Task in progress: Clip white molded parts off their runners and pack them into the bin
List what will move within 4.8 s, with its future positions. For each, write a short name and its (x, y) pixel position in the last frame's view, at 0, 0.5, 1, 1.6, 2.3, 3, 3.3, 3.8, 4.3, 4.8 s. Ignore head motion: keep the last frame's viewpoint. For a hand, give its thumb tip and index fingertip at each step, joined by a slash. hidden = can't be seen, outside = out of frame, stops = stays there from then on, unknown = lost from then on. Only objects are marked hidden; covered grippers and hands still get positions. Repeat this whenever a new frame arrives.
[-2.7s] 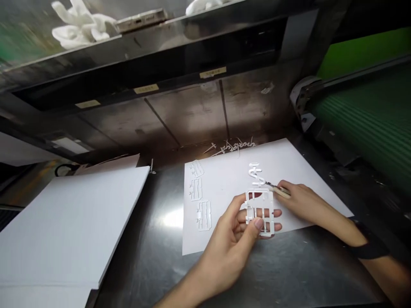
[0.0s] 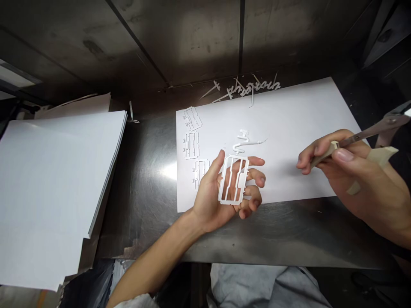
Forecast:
white molded plastic frame: (234, 180) (235, 179) (233, 175) (234, 173) (237, 175) (235, 177) (236, 180) (239, 182) (240, 183) (244, 185)
white plastic runner with long sprue: (241, 142) (242, 143) (229, 142) (229, 141) (232, 142) (229, 142) (229, 143) (232, 145) (236, 149) (242, 152)
cream-handled flush cutters: (376, 137) (378, 140) (325, 190) (283, 231) (270, 235) (277, 209) (277, 214) (298, 223) (274, 232) (277, 210)
left hand: (226, 150)/(263, 164) (230, 151)/(266, 164) (216, 148)/(252, 162) (215, 146)/(251, 162) (218, 147)/(254, 164) (217, 149)/(253, 166) (219, 149)/(256, 165) (220, 150)/(257, 168) (225, 155)/(263, 175) (232, 156)/(262, 174)

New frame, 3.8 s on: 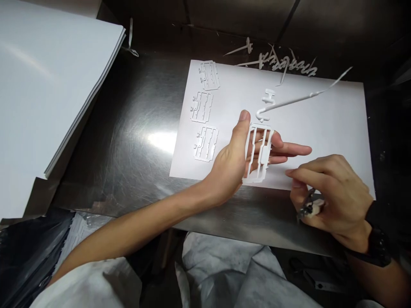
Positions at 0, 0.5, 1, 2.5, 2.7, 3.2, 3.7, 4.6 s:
white molded plastic frame: (259, 153) (261, 154) (262, 158) (269, 170) (266, 167) (269, 157) (264, 162) (279, 154)
white plastic runner with long sprue: (268, 106) (273, 112) (275, 119) (288, 129) (283, 128) (280, 129) (278, 124) (275, 112)
cream-handled flush cutters: (311, 206) (280, 212) (284, 193) hidden (285, 222) (279, 212) (304, 211) (396, 169)
left hand: (248, 112)/(288, 141) (253, 117)/(293, 150) (261, 122)/(288, 150) (259, 132)/(300, 167) (260, 129)/(300, 167) (268, 138)/(293, 163) (266, 129)/(290, 160) (290, 141)/(287, 147)
right hand: (297, 183)/(282, 171) (283, 199)/(266, 183) (287, 180)/(276, 168) unknown

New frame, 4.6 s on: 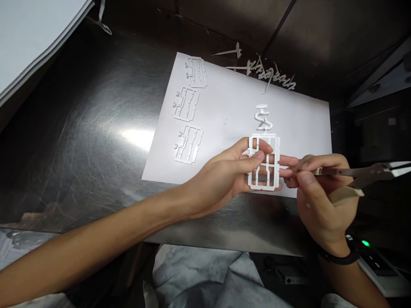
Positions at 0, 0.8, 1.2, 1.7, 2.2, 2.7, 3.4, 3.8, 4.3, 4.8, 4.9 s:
white molded plastic frame: (264, 162) (259, 166) (259, 171) (257, 154) (256, 160) (252, 165) (255, 169) (257, 173) stops
white plastic runner with long sprue: (263, 119) (267, 132) (264, 139) (276, 138) (280, 149) (284, 159) (286, 161) (293, 167) (294, 173) (291, 170) (291, 167)
cream-handled flush cutters: (360, 180) (323, 166) (301, 163) (287, 174) (286, 180) (290, 184) (288, 189) (294, 189) (295, 192) (289, 192) (291, 194)
left hand: (275, 148)/(271, 154) (288, 178)/(267, 169) (286, 177)/(269, 167) (276, 166)/(270, 169) (274, 171)/(269, 178) (272, 184)/(267, 189) (285, 183)/(268, 195) (283, 182)/(273, 189) (281, 185)/(271, 190) (276, 192)/(270, 198) (276, 192)/(271, 200)
right hand: (298, 173)/(302, 173) (294, 170)/(291, 178) (282, 167)/(272, 167) (274, 175)/(277, 180) (273, 181)/(277, 184) (269, 189)/(276, 194) (272, 196)/(271, 206) (277, 188)/(286, 194) (278, 189)/(287, 192) (272, 195)/(274, 202) (272, 199)/(273, 208)

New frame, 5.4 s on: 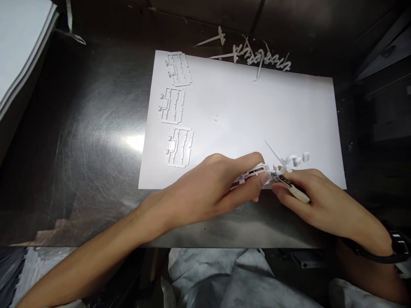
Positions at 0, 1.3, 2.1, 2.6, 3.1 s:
white molded plastic frame: (250, 175) (253, 170) (236, 164) (220, 150) (205, 136)
white plastic runner with long sprue: (289, 163) (296, 148) hidden hidden hidden
cream-handled flush cutters: (288, 186) (289, 178) (290, 133) (271, 142) (254, 150)
left hand: (272, 187)/(263, 196) (266, 179)/(265, 183) (249, 161)/(248, 159) unknown
right hand: (273, 189)/(280, 198) (286, 176)/(298, 187) (296, 130)/(289, 129) unknown

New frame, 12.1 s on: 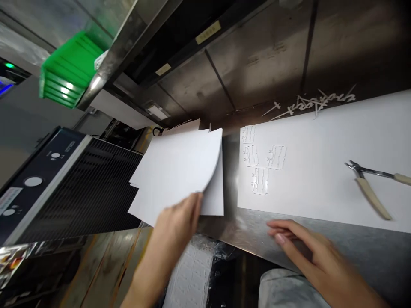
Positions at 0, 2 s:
large white paper sheet: (180, 175) outside
left hand: (200, 198)/(200, 204) outside
right hand: (276, 235)/(266, 222) outside

